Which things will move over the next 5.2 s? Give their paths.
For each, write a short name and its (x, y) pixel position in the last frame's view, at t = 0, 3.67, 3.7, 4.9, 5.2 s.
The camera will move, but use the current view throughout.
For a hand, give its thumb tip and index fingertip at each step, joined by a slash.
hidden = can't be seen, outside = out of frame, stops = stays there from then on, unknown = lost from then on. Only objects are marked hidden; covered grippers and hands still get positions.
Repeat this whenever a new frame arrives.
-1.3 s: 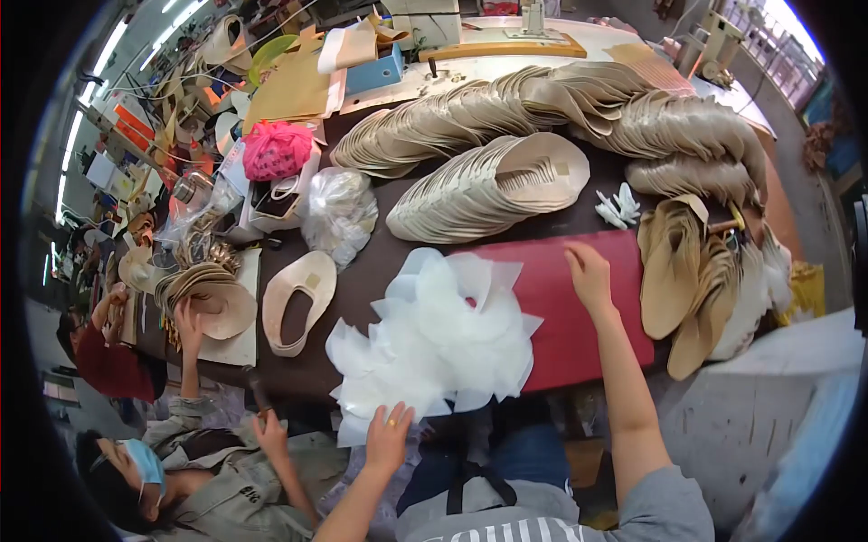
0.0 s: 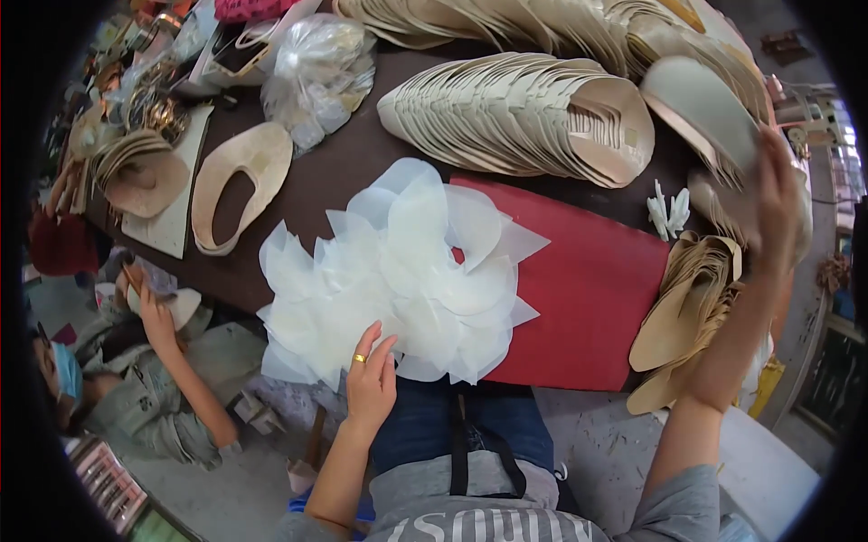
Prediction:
beige shoe upper: (705, 119) (594, 347) (593, 348) (340, 96) (357, 90)
left hand: (395, 364)/(399, 343) (568, 326)/(561, 336) (566, 327)/(558, 337) (358, 169)/(358, 138) (587, 220)/(612, 201)
right hand: (760, 152)/(756, 123) (613, 317)/(616, 316) (613, 318)/(616, 316) (615, 278)/(617, 262) (643, 209)/(650, 189)

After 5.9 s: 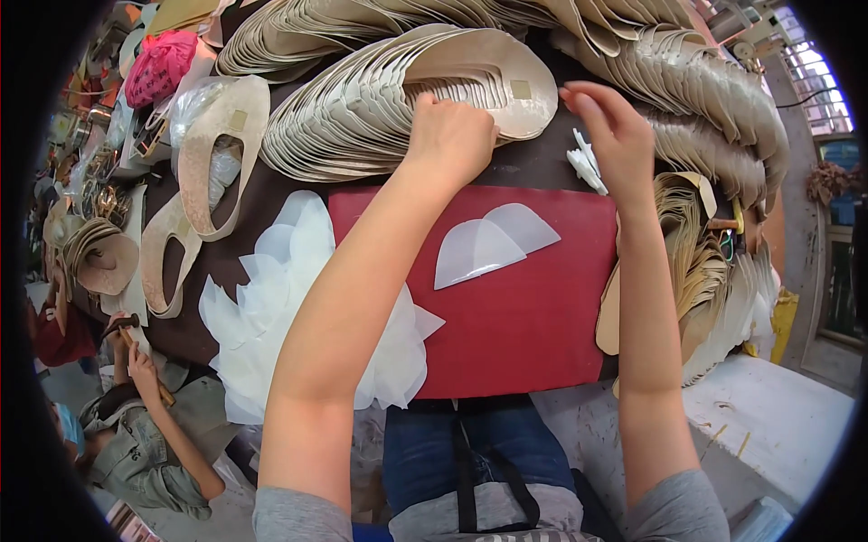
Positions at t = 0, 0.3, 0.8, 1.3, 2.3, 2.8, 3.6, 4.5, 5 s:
beige shoe upper: (481, 84) (483, 88) (507, 63) (547, 317) (547, 317) (529, 344) (529, 345) (539, 349) (340, 354)
translucent white half-round toe stiffener: (476, 252) (476, 252) (476, 252) (476, 252) (485, 273) (516, 315) (511, 306) (532, 318) (420, 215)
left hand: (487, 144)/(469, 133) (495, 127)/(473, 128) (513, 78)/(505, 71) (471, 332)/(459, 299) (479, 273)/(448, 217) (495, 328)/(483, 311) (487, 316)/(470, 316) (492, 355)/(477, 334) (350, 485)/(343, 444)
right hand: (582, 102)/(571, 91) (598, 184)/(587, 174) (635, 214)/(625, 195) (575, 261)/(585, 226) (554, 241)/(545, 214) (560, 305)/(554, 304) (551, 305)/(553, 308) (569, 317)/(572, 310) (575, 233)/(525, 224)

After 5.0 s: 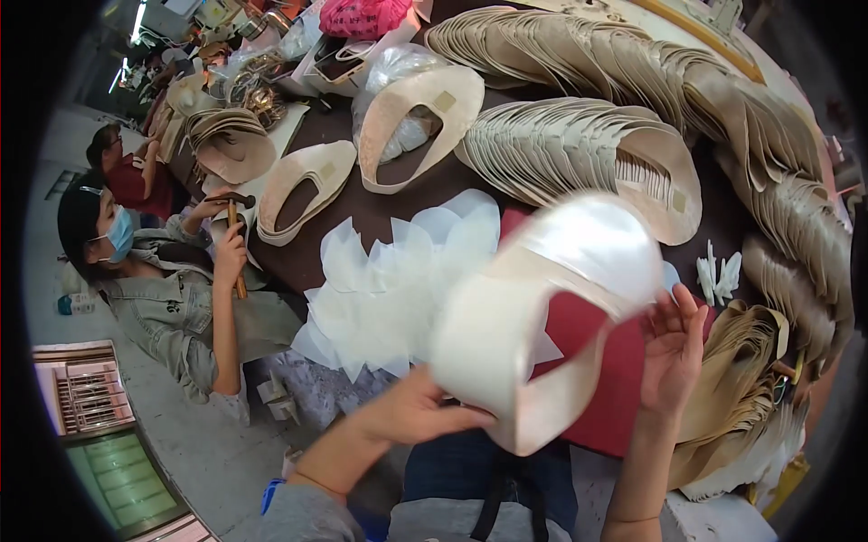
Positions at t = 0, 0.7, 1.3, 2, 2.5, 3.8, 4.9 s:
beige shoe upper: (545, 318) (417, 107) (422, 118) (423, 101) stops
beige shoe upper: (655, 179) (650, 163) (671, 181) (671, 156) (598, 378) (584, 391) (600, 389)
translucent white half-round toe stiffener: (670, 278) (670, 278) (670, 278) (670, 278) (652, 267) (603, 353) (631, 344)
left hand: (481, 427)/(501, 389) (392, 177)/(390, 142) (401, 187)/(407, 151) (535, 296)/(552, 276) (585, 399)/(593, 371) (581, 356)/(573, 358) (558, 421)/(567, 394)
right hand: (701, 305)/(676, 287) (651, 214)/(659, 188) (671, 213)/(667, 208) (730, 183)/(732, 179) (669, 278)/(680, 265) (623, 365)/(628, 365) (659, 362)/(656, 355)

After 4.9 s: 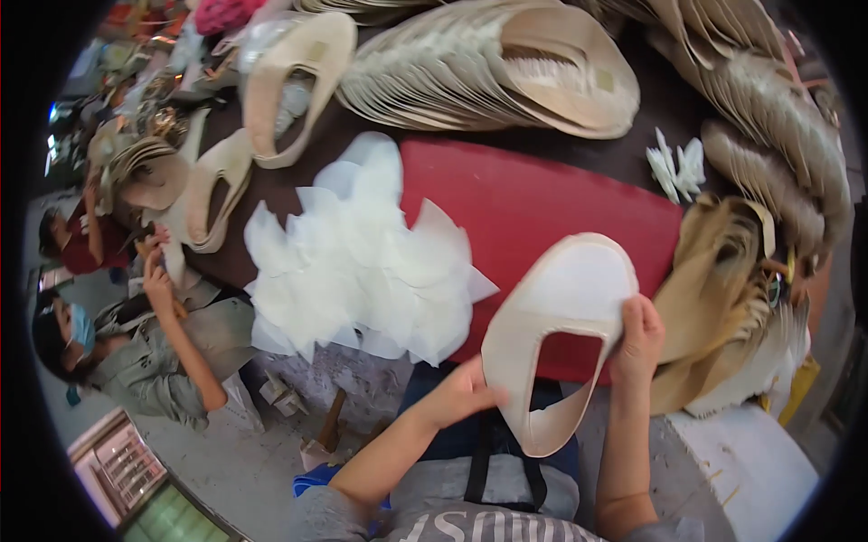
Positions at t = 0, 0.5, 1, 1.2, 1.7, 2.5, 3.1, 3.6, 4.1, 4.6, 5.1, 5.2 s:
beige shoe upper: (559, 339) (304, 79) (309, 78) (305, 90) stops
beige shoe upper: (567, 68) (567, 68) (577, 71) (650, 206) (565, 293) stops
translucent white half-round toe stiffener: hidden hidden hidden hidden hidden (333, 254) (349, 232) (350, 218) (369, 224) (363, 212) (716, 230) (703, 272)
left hand: (505, 389)/(515, 354) (293, 133)/(273, 121) (317, 145)/(301, 104) (362, 261)/(354, 229) (353, 270)/(335, 243) (354, 280)/(324, 221) (342, 271)/(346, 258) (335, 249)/(342, 244) (339, 234)/(339, 230) (331, 232)/(343, 233) (324, 237)/(308, 217) (280, 248)/(266, 232)
right hand: (623, 300)/(619, 291) (621, 249)/(575, 251) (609, 92)/(608, 82) (691, 117)/(682, 112) (363, 202)/(353, 188) (356, 285)/(346, 282) (381, 229)/(364, 220) (383, 227)/(374, 218) (394, 247)/(384, 231) (372, 218)/(368, 213) (720, 240)/(717, 227) (709, 280)/(706, 266)

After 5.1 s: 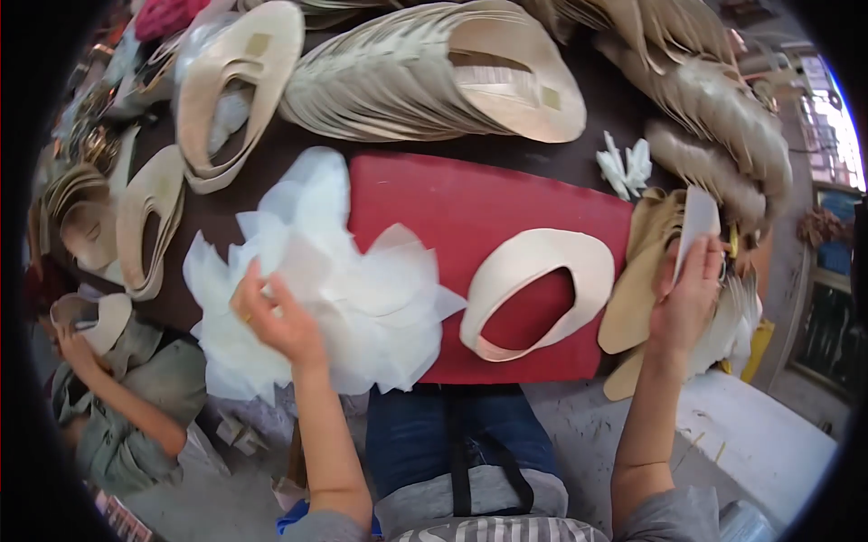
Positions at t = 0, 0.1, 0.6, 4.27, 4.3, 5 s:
beige shoe upper: (537, 291) (537, 291) (538, 352) (231, 113) stops
beige shoe upper: (515, 76) (515, 76) (515, 76) (492, 87) (492, 87) (521, 84)
translucent white half-round toe stiffener: (697, 230) (682, 269) (583, 290) hidden hidden hidden
left hand: (276, 279)/(254, 257) (230, 306)/(209, 285) (531, 357)/(530, 325) (320, 343)/(313, 321) (320, 345)/(314, 322) (354, 314)/(346, 287)
right hand: (703, 240)/(697, 228) (689, 276)/(683, 263) (615, 307)/(609, 291) (516, 149)/(503, 131) (518, 151)/(503, 134) (541, 170)/(525, 151)

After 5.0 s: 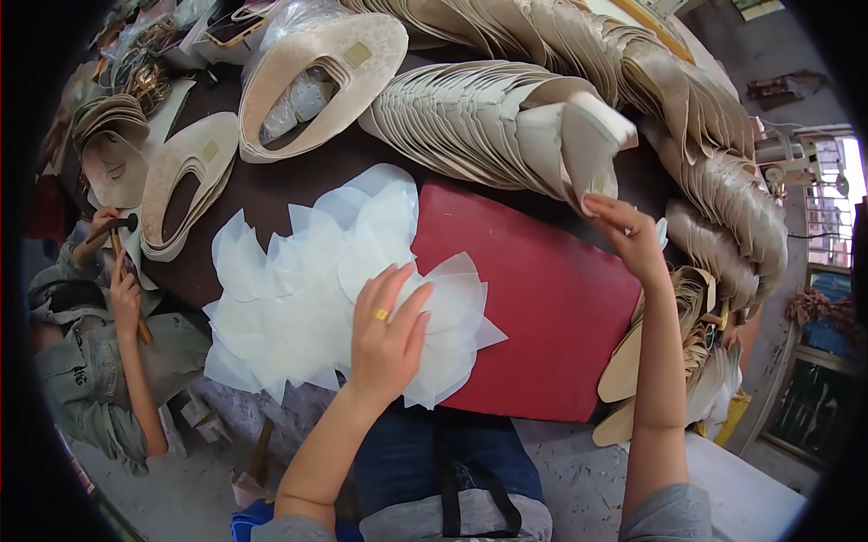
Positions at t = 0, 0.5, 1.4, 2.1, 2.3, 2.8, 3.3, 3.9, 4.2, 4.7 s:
beige shoe upper: (594, 149) (599, 133) (662, 322) (484, 398) (484, 398) (542, 359) (531, 367) stops
translucent white half-round toe stiffener: hidden hidden hidden (340, 280) (341, 285) (604, 257) (596, 320) (551, 320) stops
left hand: (424, 317)/(428, 290) (560, 177)/(595, 153) (508, 180)/(534, 139) (337, 338)/(319, 309) (348, 336)/(323, 296) (525, 360)/(544, 331) (537, 366)/(542, 337) (533, 324)/(523, 328) stops
right hand: (596, 222)/(587, 205) (600, 195)/(594, 174) (714, 253)/(707, 235) (350, 269)/(337, 261) (359, 272)/(351, 266) (616, 291)/(608, 282) (601, 334)/(592, 323) (575, 336)/(574, 336) stops

